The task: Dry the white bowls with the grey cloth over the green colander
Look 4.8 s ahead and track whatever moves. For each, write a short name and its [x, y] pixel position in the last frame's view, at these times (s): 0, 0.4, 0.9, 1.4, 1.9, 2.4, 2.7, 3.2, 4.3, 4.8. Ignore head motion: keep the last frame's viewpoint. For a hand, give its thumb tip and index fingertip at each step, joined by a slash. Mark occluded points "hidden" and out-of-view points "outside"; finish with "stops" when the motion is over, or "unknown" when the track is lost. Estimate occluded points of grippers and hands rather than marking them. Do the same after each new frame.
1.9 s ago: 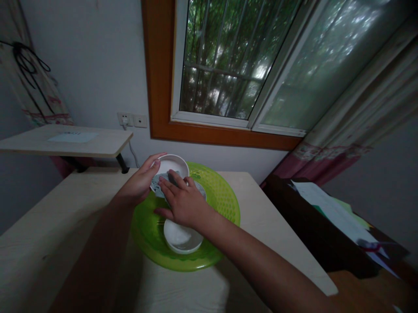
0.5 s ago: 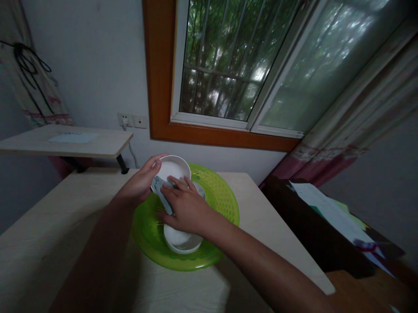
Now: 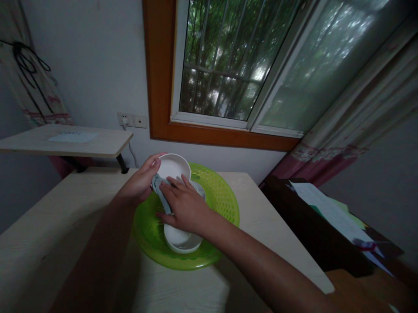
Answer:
white bowl: [172, 175] [170, 176] [172, 176] [173, 173] [165, 189] [172, 178] [174, 170] [172, 174] stops
grey cloth: [163, 190] [170, 188] [165, 189] [167, 187] [178, 192] [172, 186] [166, 182] [174, 181] [174, 179] [166, 186]
left hand: [163, 159]/[167, 155] [163, 161]/[168, 155] [164, 160]/[168, 154] [165, 159]/[166, 154] [171, 174]/[173, 166] [169, 164]/[172, 158] [165, 158]/[166, 151] [167, 161]/[169, 154] stops
right hand: [158, 217]/[159, 186] [172, 204]/[170, 190] [172, 200]/[167, 191] [174, 197]/[168, 191] [185, 202]/[179, 197] [177, 197]/[172, 191] [167, 194]/[159, 183] [180, 193]/[175, 184] [172, 200]/[172, 178] [167, 201]/[163, 190]

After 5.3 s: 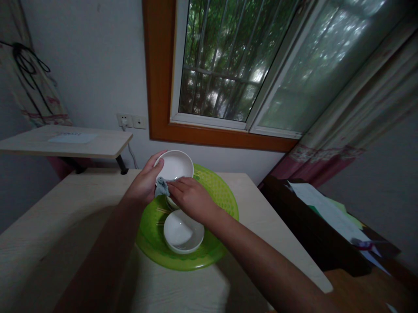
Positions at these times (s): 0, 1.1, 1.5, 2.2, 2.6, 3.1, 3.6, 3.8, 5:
white bowl: [174, 171] [170, 181] [172, 175] [173, 175] [170, 174] [171, 175] [173, 175] stops
grey cloth: [164, 186] [174, 188] [165, 187] [165, 188] [169, 187] [169, 187] [166, 178] stops
left hand: [166, 159]/[166, 151] [169, 166]/[172, 160] [167, 162]/[169, 154] [167, 162]/[169, 154] [164, 161]/[167, 154] [164, 161]/[167, 154] [164, 161]/[167, 154] [166, 161]/[169, 156] [166, 163]/[170, 158]
right hand: [171, 195]/[166, 188] [177, 200]/[172, 192] [160, 213]/[157, 186] [159, 211]/[160, 185] [168, 206]/[166, 188] [163, 210]/[165, 187] [153, 211]/[158, 182] [156, 207]/[161, 176] [153, 211]/[162, 178]

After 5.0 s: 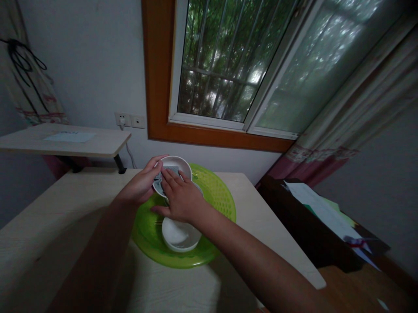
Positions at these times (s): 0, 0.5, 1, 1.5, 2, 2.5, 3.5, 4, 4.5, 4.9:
white bowl: [172, 177] [170, 178] [170, 176] [169, 174] [172, 176] [173, 176] [170, 175] [173, 173] [166, 184] [169, 182]
grey cloth: [167, 178] [171, 183] [163, 188] [162, 195] [159, 194] [162, 201] [176, 186] [169, 185] [182, 184] [181, 184]
right hand: [151, 210]/[160, 177] [158, 207]/[173, 182] [165, 202]/[159, 193] [167, 206]/[162, 193] [169, 202]/[160, 185] [161, 200]/[161, 186] [178, 195]/[172, 188] [165, 196]/[161, 186] [177, 200]/[173, 196] [176, 200]/[171, 192]

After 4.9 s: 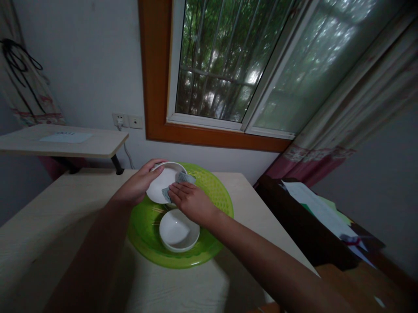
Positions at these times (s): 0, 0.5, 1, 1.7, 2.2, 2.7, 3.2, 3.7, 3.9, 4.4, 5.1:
white bowl: [167, 183] [168, 175] [168, 178] [169, 178] [166, 192] [169, 182] [165, 181] [165, 176] [167, 177] stops
grey cloth: [178, 184] [165, 187] [179, 183] [184, 186] [186, 187] [173, 193] [179, 191] [189, 194] [197, 194] [200, 192] [184, 171]
left hand: [167, 167]/[167, 162] [164, 162]/[165, 156] [165, 163]/[167, 157] [165, 167]/[163, 159] [166, 172]/[170, 173] [164, 164]/[167, 166] [162, 167]/[164, 166] [160, 167]/[161, 161] [163, 167]/[163, 162] [164, 165]/[166, 163] [164, 163]/[169, 163]
right hand: [174, 200]/[169, 192] [161, 200]/[155, 188] [176, 196]/[171, 189] [184, 198]/[177, 195] [187, 201]/[181, 200] [173, 204]/[166, 200] [182, 194]/[173, 190] [191, 191]/[185, 187] [197, 185]/[195, 186] [201, 183]/[200, 186] [192, 175]/[184, 169]

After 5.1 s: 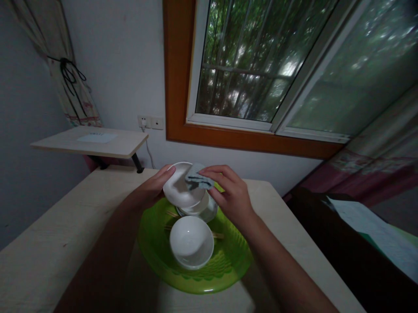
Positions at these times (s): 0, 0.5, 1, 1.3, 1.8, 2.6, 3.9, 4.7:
grey cloth: [198, 178] [185, 188] stops
left hand: [177, 168]/[183, 167] [177, 166]/[180, 166] [179, 169]/[181, 168] [180, 170]/[182, 170] [179, 170]/[180, 168] [176, 173]/[181, 172] [175, 171]/[178, 173] [176, 171]/[177, 175]
right hand: [207, 184]/[198, 176] [182, 214]/[181, 196] [186, 215]/[181, 200] [188, 213]/[184, 199] [186, 211]/[180, 200] [196, 199]/[191, 195] [187, 210]/[189, 195] [188, 211]/[186, 203]

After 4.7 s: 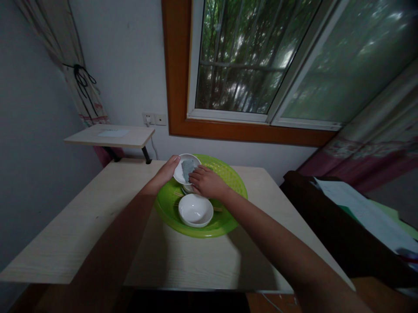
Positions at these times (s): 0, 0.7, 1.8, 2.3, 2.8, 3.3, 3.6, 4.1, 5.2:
right hand: [192, 188]/[190, 182] [190, 196]/[182, 184] [188, 192]/[187, 183] [188, 187]/[190, 182] [187, 194]/[185, 183] [188, 191]/[188, 181] [186, 198]/[181, 181] [189, 184]/[191, 178] [188, 186]/[189, 179]

